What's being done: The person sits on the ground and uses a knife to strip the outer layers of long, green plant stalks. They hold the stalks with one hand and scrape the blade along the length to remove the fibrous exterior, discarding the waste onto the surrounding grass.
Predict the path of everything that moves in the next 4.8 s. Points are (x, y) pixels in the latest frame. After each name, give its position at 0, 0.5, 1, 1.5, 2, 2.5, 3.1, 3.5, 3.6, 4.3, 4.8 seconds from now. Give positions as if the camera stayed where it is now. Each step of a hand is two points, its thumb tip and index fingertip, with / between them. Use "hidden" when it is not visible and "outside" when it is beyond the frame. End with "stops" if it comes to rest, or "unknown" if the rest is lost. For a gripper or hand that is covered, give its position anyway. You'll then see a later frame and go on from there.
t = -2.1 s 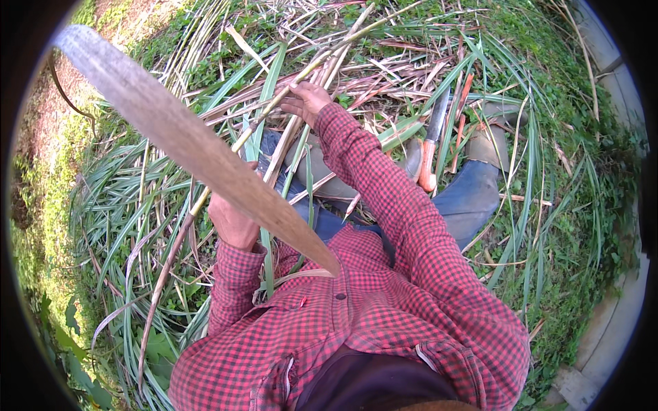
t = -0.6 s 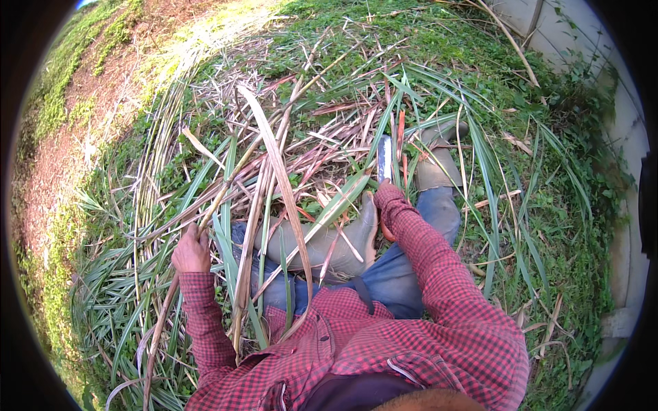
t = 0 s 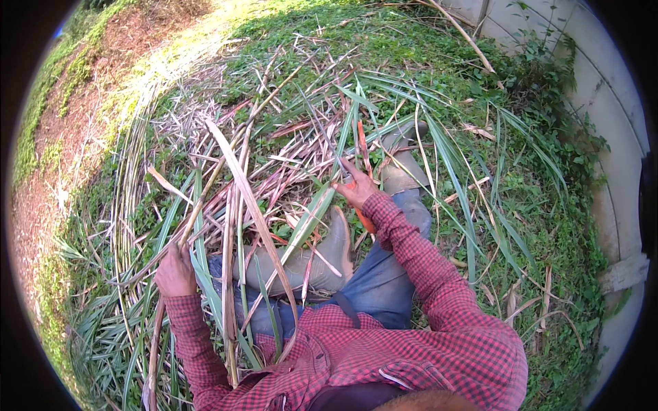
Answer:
knife with orange handle: (347, 180) (242, 186) (303, 134) (269, 170) (278, 164) (257, 191) (297, 134) (291, 165) (277, 174) (282, 175) (304, 141)
long green stalk with pinkish sheath: (188, 228) (181, 239) (164, 280) (178, 302) (184, 308) (190, 309) (189, 306) (205, 291) (207, 277) (204, 298) (206, 306)
left hand: (189, 247)/(181, 256) (186, 245)/(176, 252) (164, 292)/(156, 286) (172, 361)/(170, 359) (175, 361)/(177, 363) (172, 364)/(176, 365) (168, 380)/(165, 373) (178, 339)/(168, 323) (199, 281)/(186, 266) (205, 305)/(201, 300) (203, 321)/(210, 321)
right hand: (336, 188)/(344, 158) (284, 190)/(285, 174) (324, 153)/(328, 147) (304, 177)/(304, 167) (307, 173)/(310, 167) (293, 190)/(290, 180) (312, 159)/(316, 155) (306, 178)/(308, 174) (303, 180)/(306, 176) (317, 178)/(318, 169) (328, 168)/(331, 160)

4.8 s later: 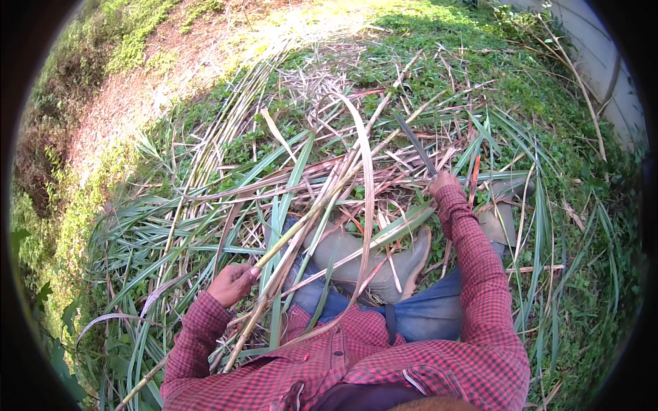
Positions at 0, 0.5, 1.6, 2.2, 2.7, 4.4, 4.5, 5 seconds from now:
knife with orange handle: (423, 154) (455, 164) (440, 221) (437, 189) (411, 180) (442, 226) (443, 228) (442, 184)
long green stalk with pinkish sheath: (262, 262) (283, 269) (319, 286) (313, 270) (309, 265) (337, 228) (341, 227) (332, 252)
left hand: (253, 274)/(258, 276) (246, 277)/(254, 266) (325, 272)/(321, 259) (311, 279)/(307, 270) (294, 275)/(297, 288) (344, 215)/(345, 228) (346, 216)/(346, 228) (332, 255)/(325, 251)
right hand: (431, 188)/(436, 181) (450, 186)/(462, 182) (450, 210)/(454, 209) (430, 230)/(447, 208) (432, 225)/(443, 212) (450, 267)/(453, 264) (450, 269)/(454, 264) (458, 221)/(469, 207)

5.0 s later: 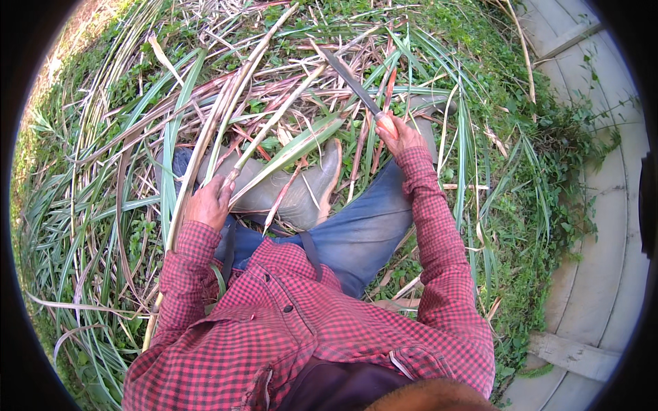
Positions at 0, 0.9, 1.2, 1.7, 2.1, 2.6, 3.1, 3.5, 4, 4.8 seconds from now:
knife with orange handle: (360, 92) (331, 93) (336, 90) (305, 113) (309, 103) (366, 69) (404, 84) (380, 107) (373, 118) (370, 111)
long green stalk with pinkish sheath: (231, 179) (206, 178) (206, 186) (201, 177) (192, 176) (180, 199) (180, 150) (201, 208) (201, 208) (180, 258)
left hand: (233, 182)/(225, 178) (209, 192)/(199, 184) (208, 194)/(200, 187) (203, 188)/(195, 183) (188, 191)/(181, 187) (175, 219)/(169, 216) (183, 157)/(180, 158) (220, 75)/(220, 67) outside (182, 262)/(173, 260)
right hand: (378, 134)/(390, 120) (361, 137)/(375, 120) (359, 134)/(372, 116) (357, 151)/(365, 125) (356, 139)/(367, 118) (371, 108)/(385, 97) (399, 101)/(395, 107) (379, 131)/(375, 136) (367, 136)/(371, 141) (366, 135)/(369, 140)

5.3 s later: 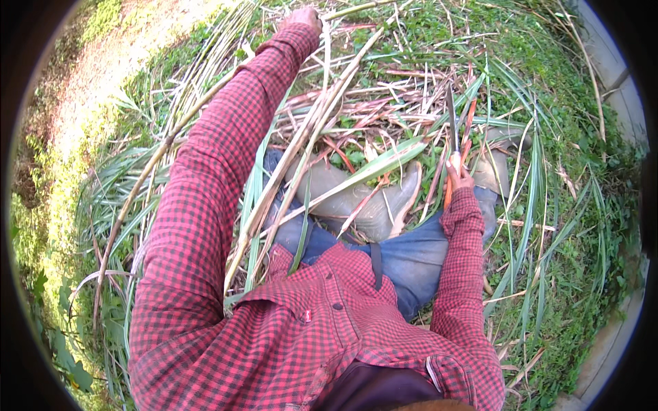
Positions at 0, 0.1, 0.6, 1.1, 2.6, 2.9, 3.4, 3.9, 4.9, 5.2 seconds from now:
knife with orange handle: (453, 139) (454, 141) (488, 123) (351, 139) (378, 101) (402, 87) (374, 67) (417, 77) (376, 102) (336, 128)
long green stalk with pinkish sheath: (221, 84) (257, 56) (259, 188) (254, 173) (266, 142) (273, 133) (268, 117) (270, 114) (272, 128) (266, 133)
left hand: (326, 25)/(317, 21) (336, 28)/(332, 15) (232, 215)/(220, 204) (222, 209)/(221, 216) (222, 187)/(211, 193) (216, 188)/(206, 191) (210, 177)/(201, 173) (212, 183)/(205, 181) (218, 183)/(208, 179) (222, 184)/(213, 181)
right hand: (447, 163)/(451, 163) (447, 162)/(449, 164) (467, 160)/(472, 155) (391, 175)/(400, 153) (394, 137)/(406, 125) (410, 120)/(419, 112) (405, 119)/(416, 104) (432, 109)/(443, 103) (397, 145)/(408, 124) (394, 154)/(401, 130)

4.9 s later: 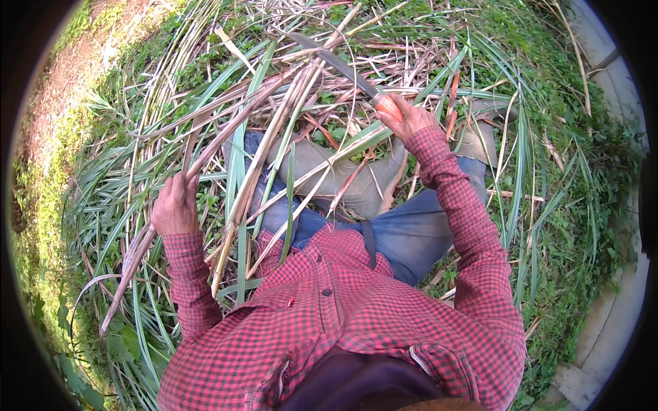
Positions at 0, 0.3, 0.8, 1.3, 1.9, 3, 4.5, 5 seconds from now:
knife with orange handle: (352, 75) (312, 105) (311, 116) (318, 126) (363, 82) (383, 87) (424, 62) (399, 80)
long green stalk with pinkish sheath: (245, 112) (240, 119) (245, 134) (253, 138) (260, 147) (261, 112) (277, 85) (252, 129)
left hand: (194, 177)/(183, 175) (198, 178)/(189, 177) (216, 175)/(205, 175) (224, 174)/(214, 174) (237, 178)/(228, 181) (229, 166)/(221, 159) (252, 122)/(250, 123) (221, 167)/(209, 157)
right hand: (377, 117)/(387, 95) (375, 127)/(379, 102) (367, 138)/(370, 108) (375, 146)/(375, 118) (396, 112)/(402, 96) (408, 123)/(417, 104) (431, 105)/(439, 97) (413, 126)/(420, 116)

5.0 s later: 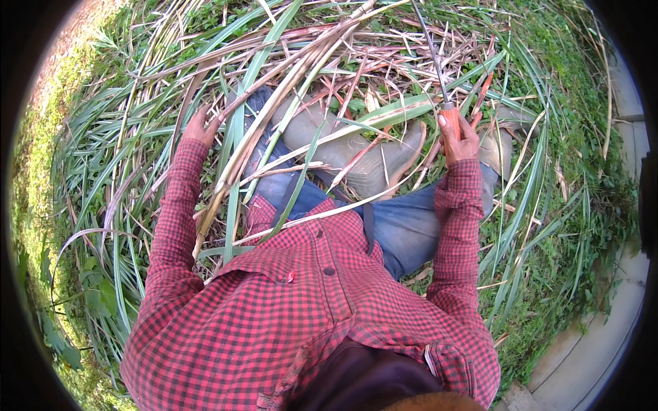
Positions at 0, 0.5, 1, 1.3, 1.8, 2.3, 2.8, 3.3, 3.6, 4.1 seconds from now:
knife with orange handle: (437, 67) (334, 85) (381, 53) (370, 48) (309, 97) (382, 52) (316, 109) (356, 72) (430, 47) (411, 68)
long green stalk with pinkish sheath: (262, 81) (234, 94) (267, 83) (265, 70) (268, 68) (272, 70) (266, 108) (273, 83) stops
left hand: (221, 118)/(210, 105) (188, 149)/(180, 150) (194, 147)/(185, 148) (187, 145)/(179, 148) (184, 144)/(176, 140) (185, 142)/(177, 139) (207, 159)/(204, 170) (195, 156)/(184, 159) (210, 159)/(199, 154) (195, 179)/(190, 180)
right hand: (440, 119)/(448, 110) (369, 147)/(382, 118) (402, 102)/(416, 87) (403, 97)/(415, 78) (370, 135)/(375, 105) (413, 100)/(423, 80) (369, 141)/(372, 109) (409, 107)/(416, 83) (437, 76)/(449, 72) (424, 109)/(435, 99)

